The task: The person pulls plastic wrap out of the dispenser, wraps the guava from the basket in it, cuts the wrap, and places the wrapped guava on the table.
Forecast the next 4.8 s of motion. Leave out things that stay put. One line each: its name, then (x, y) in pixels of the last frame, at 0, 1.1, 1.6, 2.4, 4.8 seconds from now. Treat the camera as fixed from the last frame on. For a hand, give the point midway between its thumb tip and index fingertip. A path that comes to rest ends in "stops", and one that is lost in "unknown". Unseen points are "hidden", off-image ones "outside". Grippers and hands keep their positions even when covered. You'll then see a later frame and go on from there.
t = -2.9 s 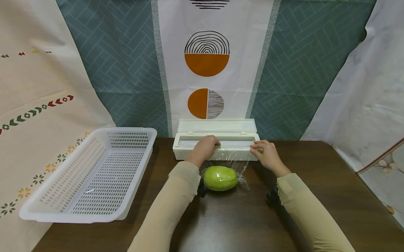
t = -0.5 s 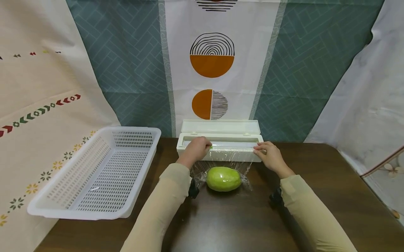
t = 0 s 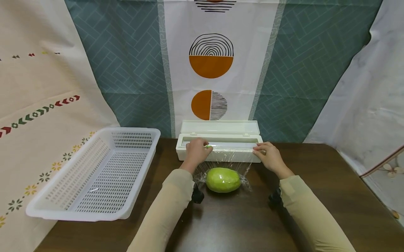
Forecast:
small green cutter slider: (208, 147) (204, 147) (203, 147) (200, 147) (197, 147)
left hand: (209, 146) (205, 147) (204, 147) (202, 147) (197, 147)

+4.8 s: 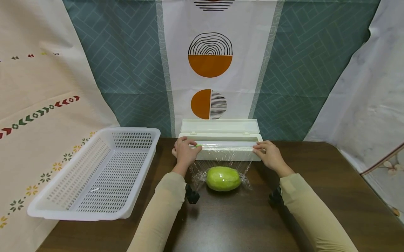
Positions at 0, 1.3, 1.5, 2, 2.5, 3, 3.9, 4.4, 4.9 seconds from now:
small green cutter slider: (197, 146) (195, 146) (194, 147) (191, 146) (189, 146) (187, 147) (185, 146) (183, 146) (180, 146)
left hand: (197, 147) (195, 146) (194, 146) (191, 146) (190, 146) (188, 146) (185, 145) (184, 145) (181, 145)

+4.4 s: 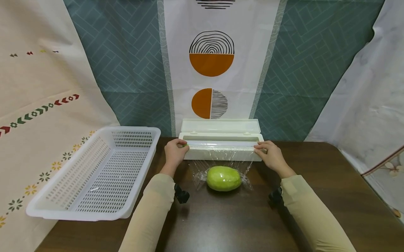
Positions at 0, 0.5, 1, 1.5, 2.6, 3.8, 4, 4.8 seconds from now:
clear plastic wrap sheet: (223, 163) (223, 163) (223, 163) (223, 163) (223, 164) (223, 167) (223, 168) (223, 172)
left hand: (185, 145) (182, 145) (187, 147) (189, 149) (187, 152) (185, 156) (184, 157) (183, 168)
right hand: (253, 149) (254, 148) (254, 148) (251, 149) (255, 156) (256, 162) (256, 163) (257, 173)

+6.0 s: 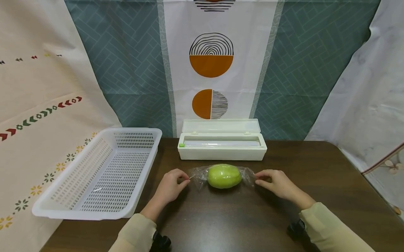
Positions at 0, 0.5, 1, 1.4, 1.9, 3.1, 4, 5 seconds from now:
left hand: (187, 181) (189, 177) (201, 170) (214, 170) (227, 174) stops
right hand: (254, 180) (255, 174) (249, 173) (245, 173) (240, 173) (242, 173) (239, 176) (242, 171)

